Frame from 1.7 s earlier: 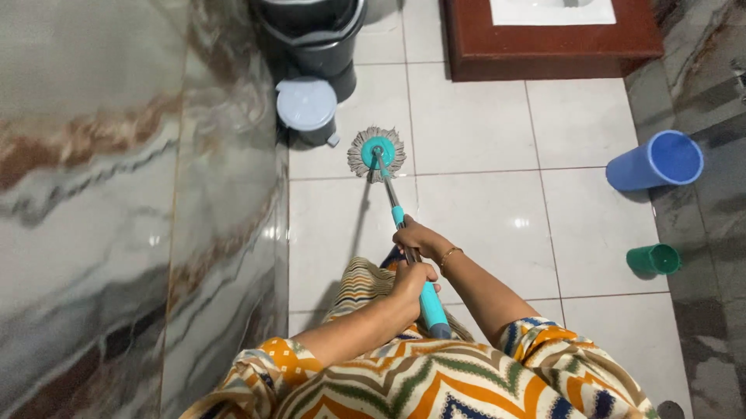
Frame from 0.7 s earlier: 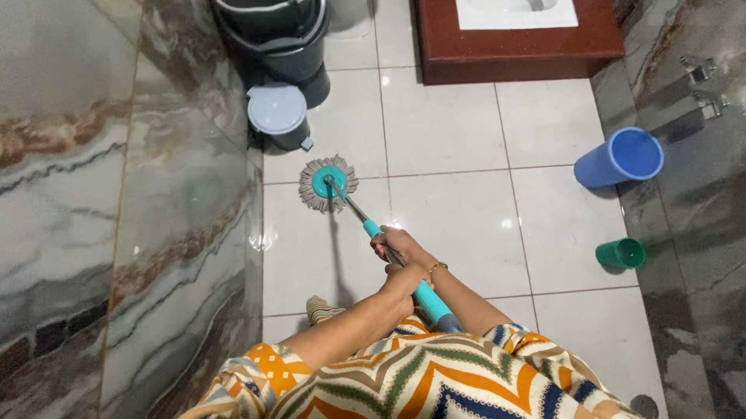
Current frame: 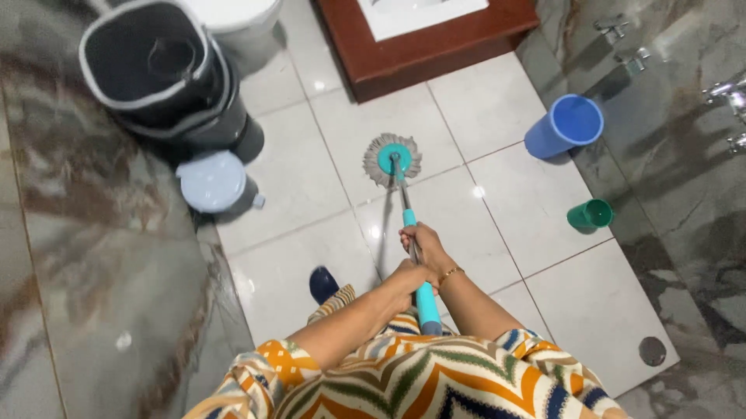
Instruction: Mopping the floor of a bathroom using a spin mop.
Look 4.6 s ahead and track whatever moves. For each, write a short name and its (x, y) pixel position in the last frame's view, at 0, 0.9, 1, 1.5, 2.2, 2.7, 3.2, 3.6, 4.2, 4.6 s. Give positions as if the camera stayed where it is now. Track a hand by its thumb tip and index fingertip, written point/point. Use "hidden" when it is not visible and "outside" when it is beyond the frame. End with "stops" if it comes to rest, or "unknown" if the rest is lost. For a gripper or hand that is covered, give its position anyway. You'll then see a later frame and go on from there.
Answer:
teal spin mop: (409, 219) (442, 80) (460, 59) (491, 42) (410, 99) (452, 178) (469, 218) (382, 192) (263, 214) (264, 294)
left hand: (434, 284)/(431, 279) (430, 104)/(429, 106) (452, 73)/(451, 75) (482, 48)/(483, 44) (357, 95)/(377, 104) (404, 152)/(414, 163) (414, 194)/(423, 204) (324, 146)/(335, 157) (244, 149)/(249, 159) (242, 226)/(249, 234)
right hand: (403, 232)/(404, 230) (428, 102)/(432, 102) (443, 83)/(446, 85) (473, 63)/(483, 74) (402, 113)/(413, 133) (441, 185)/(449, 206) (454, 217)/(457, 237) (375, 192)/(377, 214) (271, 224)/(275, 219) (285, 295)/(281, 287)

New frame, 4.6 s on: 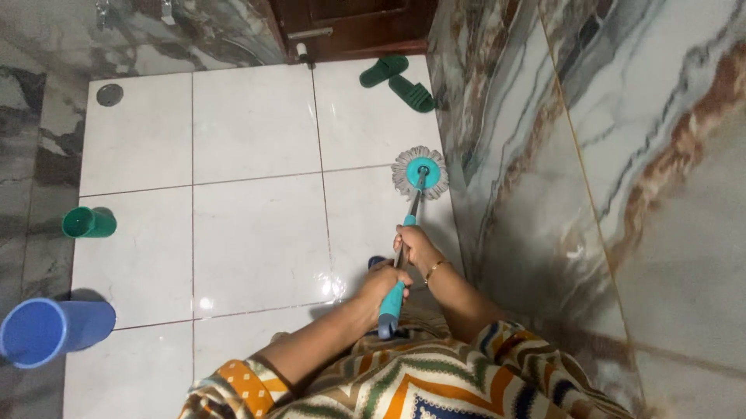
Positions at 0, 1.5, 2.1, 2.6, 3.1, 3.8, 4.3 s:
teal spin mop: (409, 221) (254, 51) (229, 36) (285, 96) (278, 142) (139, 165) (184, 155)
left hand: (409, 279)/(407, 273) (265, 59)/(269, 65) (268, 27)/(260, 47) (335, 79)/(330, 84) (327, 90)/(317, 104) (181, 120)/(184, 141) (225, 110)/(221, 127)
right hand: (398, 224)/(399, 232) (258, 82)/(264, 81) (240, 67)/(244, 64) (297, 128)/(300, 125) (295, 164)/(294, 160) (166, 182)/(167, 180) (205, 166)/(196, 166)

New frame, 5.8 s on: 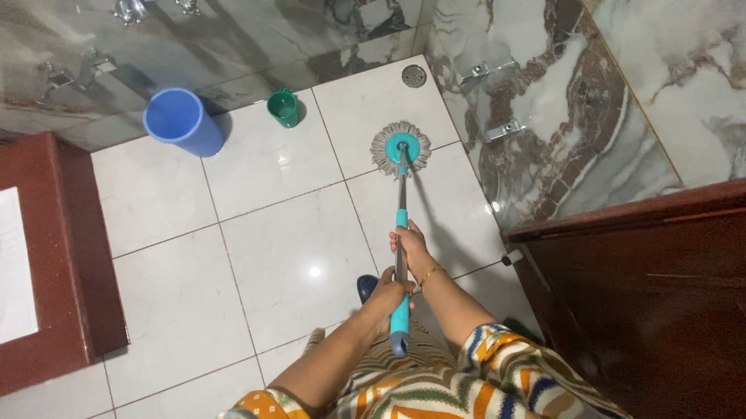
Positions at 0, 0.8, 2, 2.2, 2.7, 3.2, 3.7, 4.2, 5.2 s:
teal spin mop: (401, 219) (433, 359) (466, 245) (446, 295) (378, 363) (350, 245) (363, 167) (382, 119) (294, 164)
left hand: (414, 287)/(396, 268) outside (493, 324)/(473, 298) (480, 384)/(469, 361) outside (385, 319)/(376, 297) (373, 224)/(369, 212) (388, 157)/(384, 150) (321, 208)/(321, 204)
right hand: (397, 228)/(407, 220) (430, 349)/(430, 350) (452, 251)/(454, 249) (435, 296)/(435, 295) (377, 351)/(378, 350) (348, 253)/(354, 242) (361, 179)/(365, 180) (378, 135)/(380, 135) (295, 180)/(299, 178)

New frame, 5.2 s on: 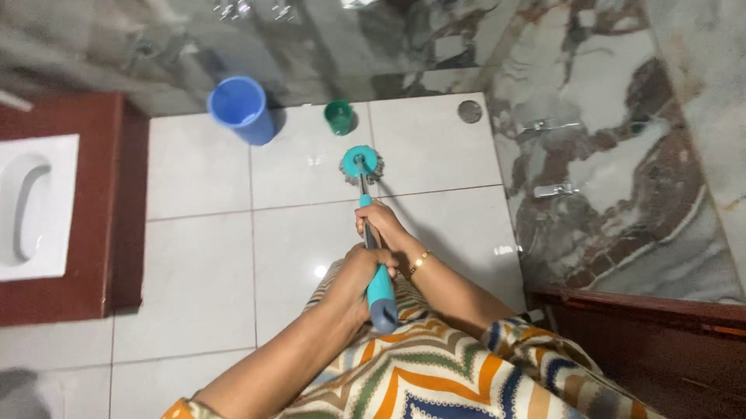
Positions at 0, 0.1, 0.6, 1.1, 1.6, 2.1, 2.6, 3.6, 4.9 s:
teal spin mop: (366, 204) (336, 227) (350, 190) (439, 112) (420, 87) (262, 46) (209, 17) outside (195, 100)
chrome tap knob: (282, 12) (282, 12) (282, 12) (282, 12) (282, 12) (282, 12) (278, 6) outside outside
left hand: (391, 259)/(389, 254) (366, 279)/(367, 277) (372, 242)/(373, 238) (451, 144)/(446, 139) (435, 53)/(431, 61) (265, 12)/(263, 19) outside/(231, 16) outside (210, 73)/(220, 90)
right hand: (358, 214)/(361, 213) (333, 237)/(336, 239) (348, 201)/(350, 203) (425, 130)/(427, 133) (404, 96)/(407, 101) (263, 46)/(259, 56) (307, 58)/(300, 71) (284, 8)/(284, 20) (251, 108)/(248, 123)

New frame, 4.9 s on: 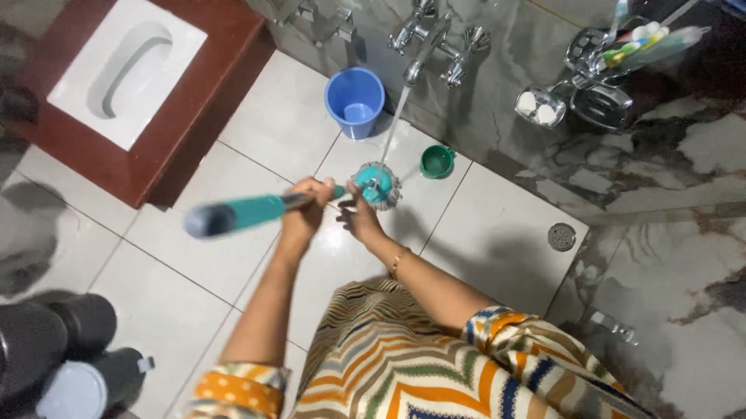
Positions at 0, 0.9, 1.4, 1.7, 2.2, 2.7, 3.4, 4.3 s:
teal spin mop: (298, 200) (383, 165) (399, 154) (384, 145) (399, 160) (390, 151) (378, 130) (387, 146)
left hand: (330, 180)/(329, 198) (398, 176)/(390, 163) (411, 176)/(404, 151) (396, 170)/(383, 134) (410, 190)/(410, 167) (403, 175)/(394, 153) (395, 160)/(376, 143) (401, 176)/(392, 140)
right hand: (354, 187)/(342, 193) (380, 182)/(378, 177) (387, 178)/(379, 159) (382, 179)/(381, 173) (388, 186)/(389, 173) (379, 182)/(380, 169) (379, 174)/(374, 166) (382, 184)/(384, 169)

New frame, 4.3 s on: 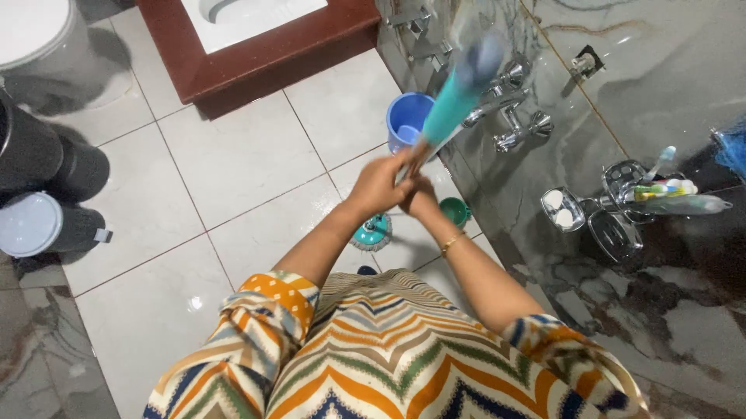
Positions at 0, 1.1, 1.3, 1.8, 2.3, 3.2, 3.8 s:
teal spin mop: (416, 158) (407, 145) (410, 146) (403, 163) (405, 177) (320, 253) (231, 311)
left hand: (412, 184)/(422, 150) (397, 169)/(409, 140) (403, 171)/(410, 143) (405, 179)/(402, 160) (407, 193)/(407, 172) (317, 282)/(311, 276) (190, 348)/(186, 356)
right hand: (394, 191)/(403, 181) (382, 180)/(393, 169) (400, 183)/(402, 178) (389, 185)/(385, 175) (391, 196)/(393, 180) (337, 243)/(330, 247) (257, 283)/(255, 291)

